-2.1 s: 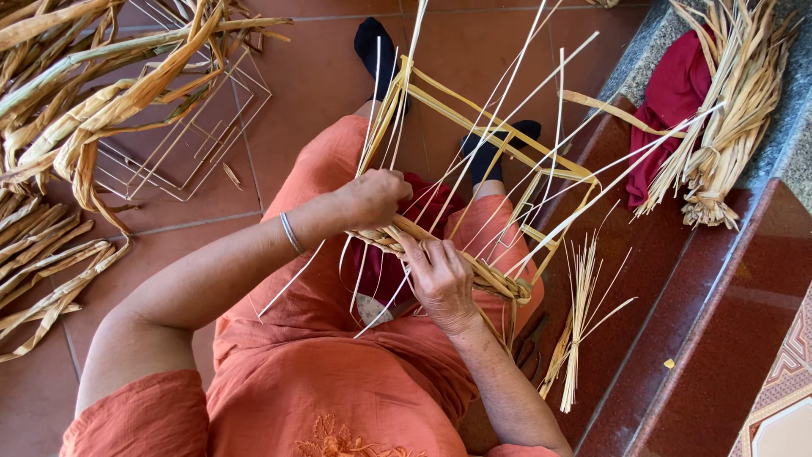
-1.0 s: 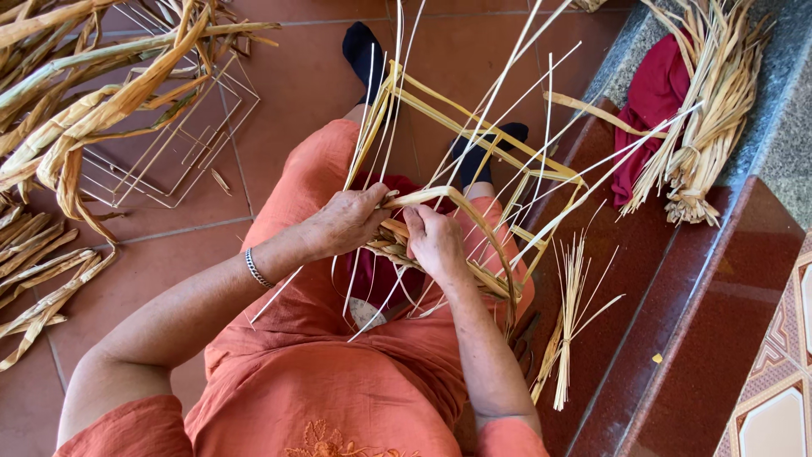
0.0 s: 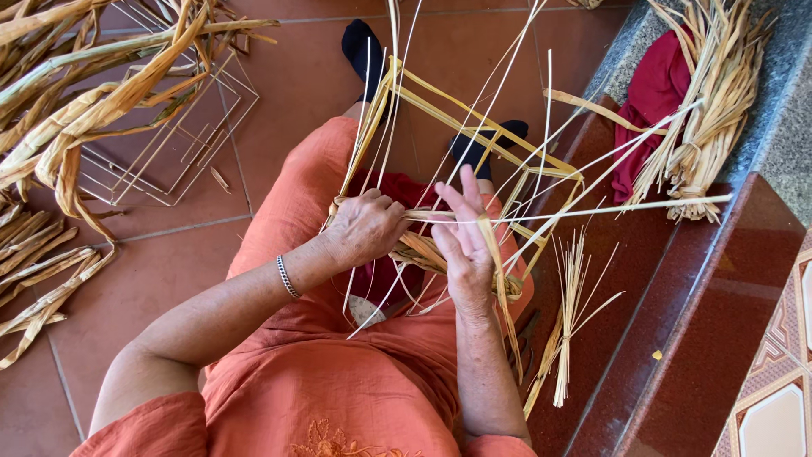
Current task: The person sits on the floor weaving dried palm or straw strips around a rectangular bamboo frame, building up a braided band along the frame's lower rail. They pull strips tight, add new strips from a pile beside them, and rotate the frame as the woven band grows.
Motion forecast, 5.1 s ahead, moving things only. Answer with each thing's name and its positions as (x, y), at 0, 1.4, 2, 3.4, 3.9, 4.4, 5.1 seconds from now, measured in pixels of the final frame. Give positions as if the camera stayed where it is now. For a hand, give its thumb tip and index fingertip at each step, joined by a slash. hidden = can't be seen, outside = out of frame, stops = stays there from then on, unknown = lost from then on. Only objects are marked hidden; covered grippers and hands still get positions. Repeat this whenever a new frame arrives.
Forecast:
left hand: (405, 223)/(389, 223) (402, 219)/(396, 197) (372, 236)/(365, 229) (383, 233)/(399, 225) (395, 206)/(392, 189) (411, 218)/(407, 207) (409, 228)/(425, 215)
right hand: (439, 228)/(450, 188) (442, 228)/(451, 209) (392, 225)/(400, 221) (450, 261)/(458, 255) (423, 204)/(440, 179) (424, 218)/(419, 204) (442, 245)/(465, 212)

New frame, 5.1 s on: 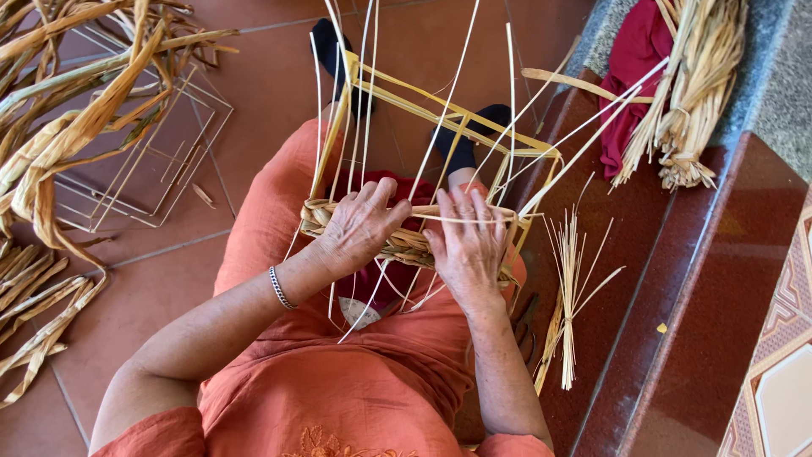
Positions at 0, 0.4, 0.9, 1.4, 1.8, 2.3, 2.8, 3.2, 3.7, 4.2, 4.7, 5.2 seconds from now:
left hand: (388, 221)/(402, 206) (358, 165)/(364, 197) (379, 223)/(375, 215) (383, 213)/(386, 179) (387, 219)/(395, 215) (397, 226)/(395, 220) (393, 207)/(382, 184) (412, 234)/(402, 223) (397, 229)/(394, 219) (396, 210)/(405, 194) (397, 222)/(401, 207) (388, 231)/(406, 218)
right hand: (427, 235)/(445, 199) (432, 234)/(450, 209) (409, 222)/(432, 227) (466, 269)/(483, 279) (451, 274)/(462, 269) (466, 208)/(463, 211) (424, 198)/(415, 198) (421, 223)/(450, 177) (410, 226)/(430, 224) (468, 264)/(477, 275) (468, 284)/(485, 275) (470, 272)/(480, 265)

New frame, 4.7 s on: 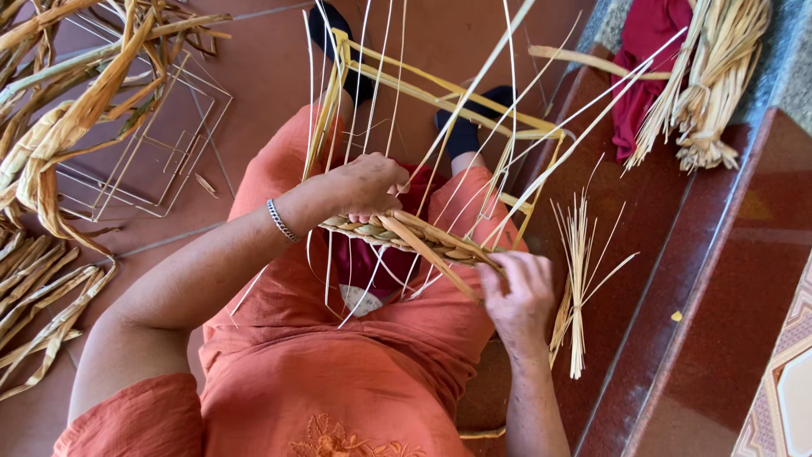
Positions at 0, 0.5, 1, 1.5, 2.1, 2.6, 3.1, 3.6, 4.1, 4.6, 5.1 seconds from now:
left hand: (395, 205)/(400, 189) (389, 215)/(407, 202) (405, 193)/(405, 164) (424, 199)/(422, 207) (426, 195)/(414, 193) (385, 187)/(384, 172) (303, 182)/(298, 188) (365, 246)/(394, 202) (386, 235)/(411, 218) (423, 219)/(421, 215) (423, 209)/(419, 195)
right hand: (470, 268)/(487, 259) (471, 255)/(482, 248) (437, 216)/(441, 211) (438, 187)/(436, 169) (480, 237)/(469, 240) (490, 231)/(478, 233) (501, 243)/(488, 246) (540, 280)/(523, 276) (499, 284)/(493, 286) (518, 244)/(527, 248) (448, 218)/(445, 208)

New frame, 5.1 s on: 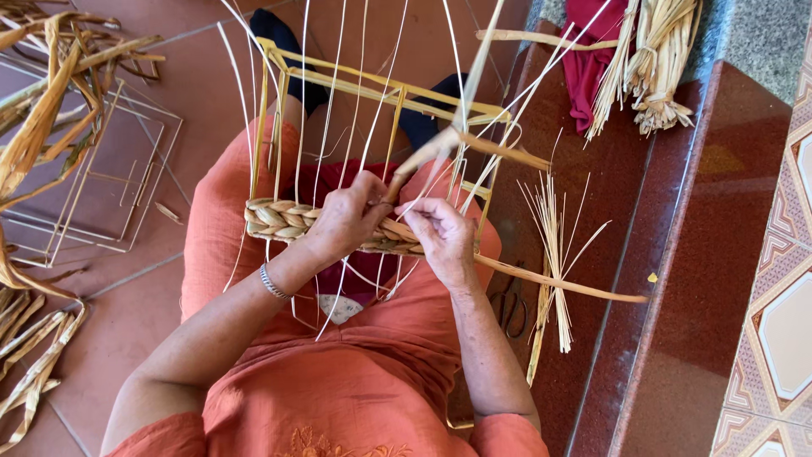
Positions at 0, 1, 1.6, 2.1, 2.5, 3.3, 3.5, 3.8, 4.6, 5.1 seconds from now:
left hand: (386, 205)/(380, 191) (388, 211)/(389, 201) (405, 217)/(399, 201) (391, 217)/(404, 194) (401, 242)/(409, 234) (394, 214)/(387, 195) (398, 209)/(386, 188) (407, 231)/(409, 218) (398, 213)/(408, 183) (418, 231)/(424, 225)
right hand: (409, 210)/(406, 201) (420, 254)/(432, 255) (470, 269)/(482, 272) (453, 268)/(468, 268) (463, 264)/(466, 261) (423, 209)/(436, 183) (419, 209)/(415, 194) (430, 210)/(432, 201) (467, 269)/(473, 283) (457, 274)/(466, 268)

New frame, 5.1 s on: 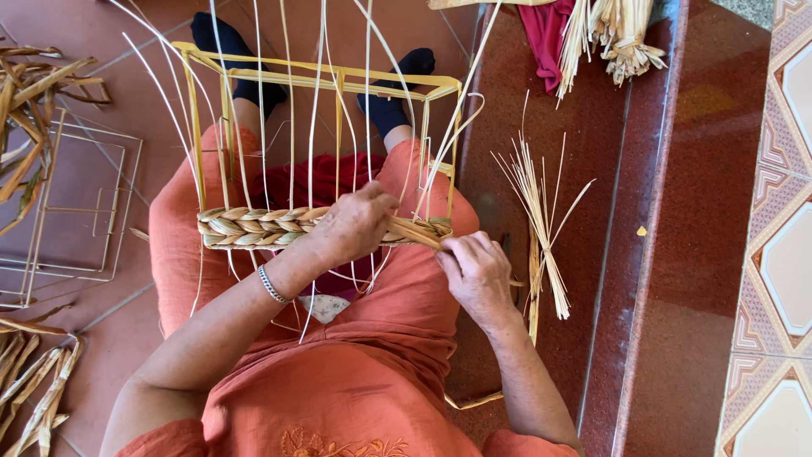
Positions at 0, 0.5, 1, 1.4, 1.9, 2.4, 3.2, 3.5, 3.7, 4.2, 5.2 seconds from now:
left hand: (389, 214)/(395, 207) (376, 195)/(365, 180) (403, 220)/(398, 211) (389, 220)/(384, 212) (391, 205)/(393, 178) (404, 222)/(405, 216) (390, 208)/(381, 191) (395, 199)/(385, 179) (411, 215)/(411, 199) (404, 213)/(399, 203) (410, 204)/(407, 195)
right hand: (434, 252)/(442, 245) (408, 196)/(416, 167) (431, 196)/(434, 161) (414, 213)/(434, 213) (436, 234)/(448, 222) (453, 209)/(461, 212) (413, 206)/(421, 196) (420, 199)/(419, 185) (426, 199)/(424, 188) (425, 217)/(446, 216) (448, 195)/(454, 193)

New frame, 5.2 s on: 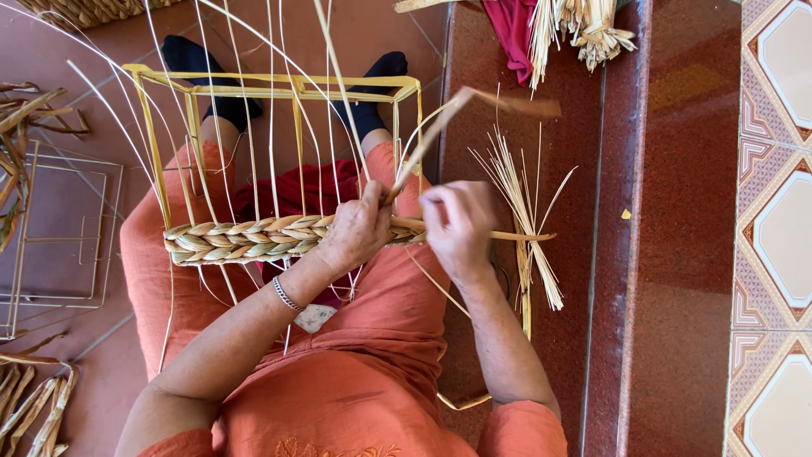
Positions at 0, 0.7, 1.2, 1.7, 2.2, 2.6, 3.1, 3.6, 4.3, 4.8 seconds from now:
rectangular basket frame with braided band: (283, 163) (283, 164) (282, 164) (294, 153) (293, 160) (275, 181) (285, 183) (291, 180) (281, 177) (281, 177)
left hand: (387, 205)/(384, 196) (399, 216)/(400, 208) (400, 202)/(396, 182) (420, 214)/(421, 207) (417, 191)/(408, 170) (425, 216)/(403, 221) (402, 230)/(403, 223) (422, 241)/(424, 232) (505, 161)/(500, 137) (422, 66)/(423, 73)
right hand: (422, 192)/(427, 190) (421, 207)/(427, 196) (427, 226)/(434, 221) (461, 228)/(465, 213) (423, 196)/(421, 190) (415, 174)/(410, 168) (467, 201)/(454, 198) (521, 241)/(532, 244) (528, 248)/(535, 253) (540, 252)/(542, 254)

